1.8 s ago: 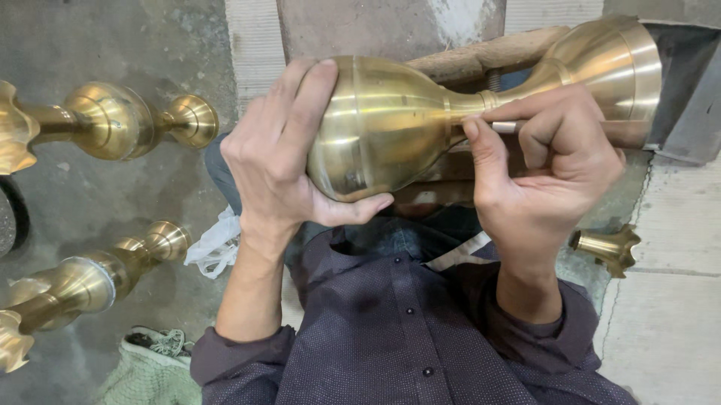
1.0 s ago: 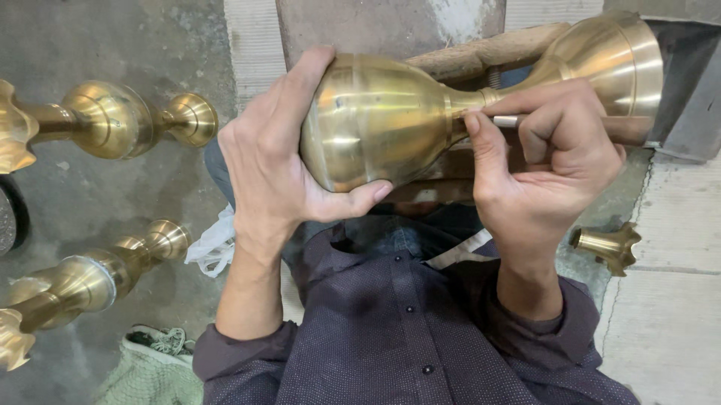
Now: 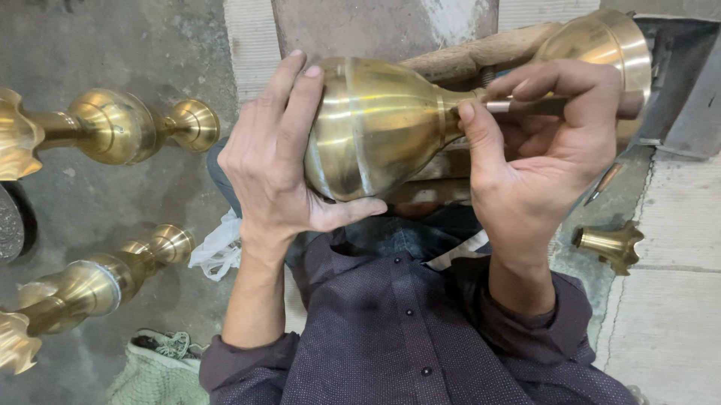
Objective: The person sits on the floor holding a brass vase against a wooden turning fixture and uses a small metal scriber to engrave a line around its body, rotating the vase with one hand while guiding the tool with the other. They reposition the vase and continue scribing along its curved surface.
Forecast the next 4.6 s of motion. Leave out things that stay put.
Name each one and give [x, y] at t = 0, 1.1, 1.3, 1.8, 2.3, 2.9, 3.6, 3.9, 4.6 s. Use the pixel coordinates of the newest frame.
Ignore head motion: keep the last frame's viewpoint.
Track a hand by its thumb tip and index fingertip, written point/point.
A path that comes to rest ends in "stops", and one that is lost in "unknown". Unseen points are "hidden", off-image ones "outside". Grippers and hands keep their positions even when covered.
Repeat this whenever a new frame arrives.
wooden-handled metal scriber: [551, 106] [550, 113] [550, 114] [554, 117] [551, 113] [554, 121] [554, 121] [554, 113] [554, 130]
left hand: [396, 199]/[312, 71] [396, 188]/[332, 92] [395, 187]/[329, 87] [392, 181]/[332, 72] [400, 195]/[324, 75] [396, 176]/[332, 61] [393, 179]/[335, 67] [397, 179]/[328, 65] [401, 184]/[335, 63]
right hand: [464, 101]/[520, 97] [470, 102]/[532, 116] [466, 98]/[530, 113] [471, 99]/[521, 105] [468, 105]/[522, 118] [467, 104]/[524, 131] [469, 103]/[524, 136] [469, 97]/[520, 126] [470, 112]/[522, 151]

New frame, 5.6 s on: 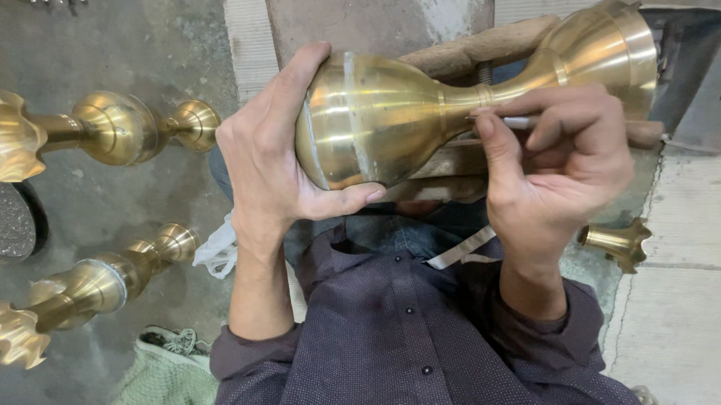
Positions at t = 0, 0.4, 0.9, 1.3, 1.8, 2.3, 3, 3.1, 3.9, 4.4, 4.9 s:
left hand: [385, 183]/[323, 57] [389, 185]/[322, 57] [387, 184]/[324, 56] [394, 197]/[322, 63] [391, 190]/[343, 87] [392, 182]/[341, 81] [392, 182]/[335, 67] [385, 184]/[335, 64] [391, 179]/[328, 72] [392, 179]/[329, 61] [392, 182]/[330, 79]
right hand: [487, 114]/[533, 139] [476, 111]/[513, 144] [475, 116]/[515, 148] [474, 113]/[514, 142] [474, 118]/[517, 163] [472, 120]/[519, 170] [474, 115]/[519, 163] [474, 114]/[520, 165] [473, 115]/[516, 163] [476, 113]/[519, 161] [471, 106]/[519, 149]

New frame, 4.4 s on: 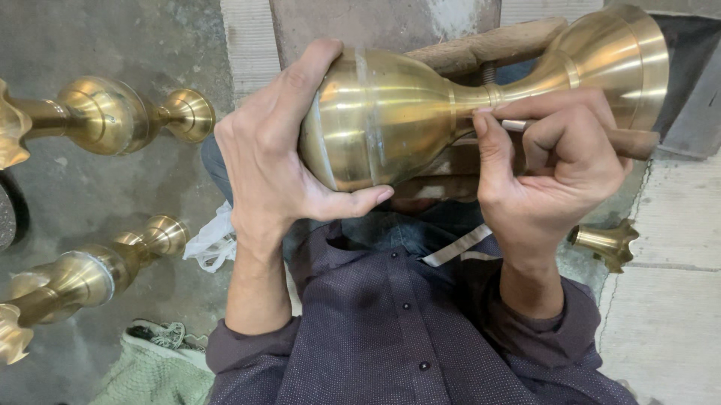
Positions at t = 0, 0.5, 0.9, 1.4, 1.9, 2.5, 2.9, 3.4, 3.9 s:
wooden-handled metal scriber: [563, 134] [559, 125] [559, 127] [557, 123] [555, 124] [552, 128] [552, 118] [553, 121] [562, 101]
left hand: [393, 176]/[333, 54] [391, 179]/[333, 72] [392, 174]/[333, 53] [392, 176]/[336, 61] [386, 165]/[337, 46] [390, 169]/[326, 55] [391, 174]/[319, 54] [390, 162]/[330, 49] [400, 186]/[327, 54]
right hand: [478, 112]/[519, 161] [474, 106]/[519, 150] [470, 106]/[516, 157] [472, 100]/[515, 149] [471, 104]/[515, 150] [470, 111]/[514, 160] [473, 101]/[516, 144] [471, 103]/[514, 148] [481, 97]/[544, 81]

